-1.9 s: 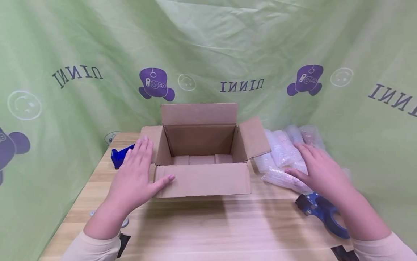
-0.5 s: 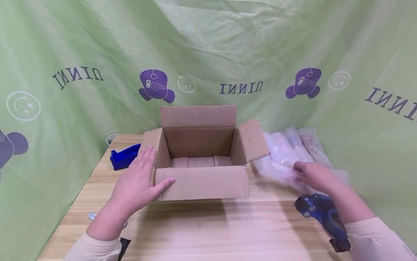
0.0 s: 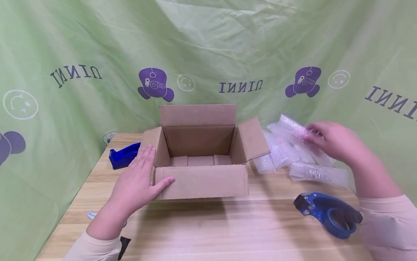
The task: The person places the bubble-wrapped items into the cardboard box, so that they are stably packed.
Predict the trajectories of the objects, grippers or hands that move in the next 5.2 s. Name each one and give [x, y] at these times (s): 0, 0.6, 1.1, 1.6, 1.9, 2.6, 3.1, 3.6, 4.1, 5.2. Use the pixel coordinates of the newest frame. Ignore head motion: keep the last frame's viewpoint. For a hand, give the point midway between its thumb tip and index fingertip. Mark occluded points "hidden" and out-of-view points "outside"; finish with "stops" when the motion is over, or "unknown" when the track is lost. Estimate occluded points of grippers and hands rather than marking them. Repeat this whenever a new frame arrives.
small bubble-wrapped pink item: [304, 138] [254, 97] [211, 100] [196, 121] [194, 131] [197, 157] stops
right hand: [306, 135] [261, 94] [219, 97] [198, 118] [196, 129] [197, 130] [223, 112] [279, 115] [308, 143] [318, 173]

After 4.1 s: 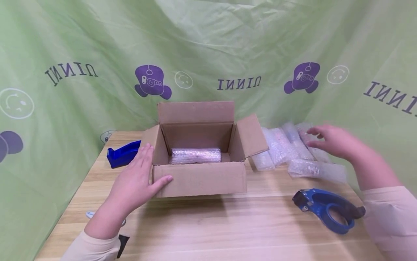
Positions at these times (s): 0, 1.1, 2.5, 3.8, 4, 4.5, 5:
flat bubble-wrapped pink item: [317, 170] [314, 172] [269, 116] [195, 153] [194, 154] hidden hidden
right hand: [307, 139] [317, 170] [275, 107] [198, 148] [197, 150] [199, 152] [225, 131]

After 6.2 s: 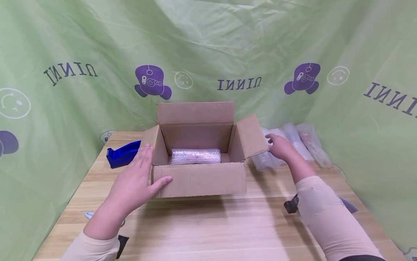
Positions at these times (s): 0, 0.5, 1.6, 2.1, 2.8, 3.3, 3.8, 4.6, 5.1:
large bubble-wrapped white roll: [262, 157] [262, 157] [271, 149] [270, 126] [256, 101] [220, 114] [199, 147] [200, 156] [202, 157]
right hand: [266, 141] [260, 152] [271, 144] [281, 127] [274, 102] [241, 112] [216, 141] [213, 155] [212, 150]

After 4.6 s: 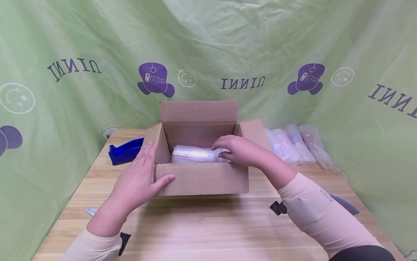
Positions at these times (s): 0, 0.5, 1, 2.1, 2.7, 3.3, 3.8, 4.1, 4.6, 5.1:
bubble-wrapped white roll: [278, 146] [278, 146] hidden [276, 148] [276, 148] [277, 115] [253, 81] [217, 90] [200, 125] [200, 137]
right hand: [216, 154] [215, 149] [242, 118] [274, 150] [277, 149] [284, 118] [263, 94] [232, 103] [215, 128] [215, 137]

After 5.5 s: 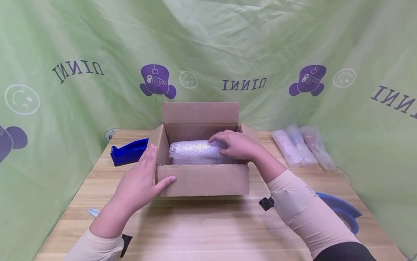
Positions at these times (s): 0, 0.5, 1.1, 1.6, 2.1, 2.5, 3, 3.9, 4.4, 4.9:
bubble-wrapped pale pink roll: [287, 148] [287, 148] [287, 148] [287, 148] [287, 148] [289, 148] [288, 151] [288, 125] [261, 97] [213, 113]
right hand: [215, 148] [214, 149] [213, 148] [241, 105] [288, 111] [286, 140] [287, 151] [289, 118] [266, 99] [222, 115]

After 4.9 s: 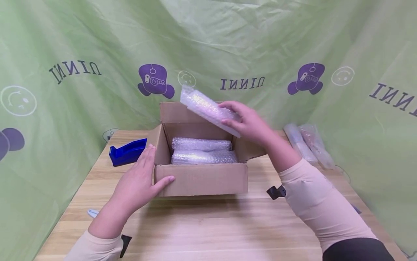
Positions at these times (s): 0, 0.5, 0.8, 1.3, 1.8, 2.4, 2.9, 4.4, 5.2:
bubble-wrapped pale pink roll: [210, 112] [201, 138] [201, 152] [201, 154] [201, 155] [201, 157] [202, 157] stops
right hand: [220, 114] [210, 138] [210, 149] [209, 150] [209, 157] [209, 153] [210, 154] [299, 142] [300, 144]

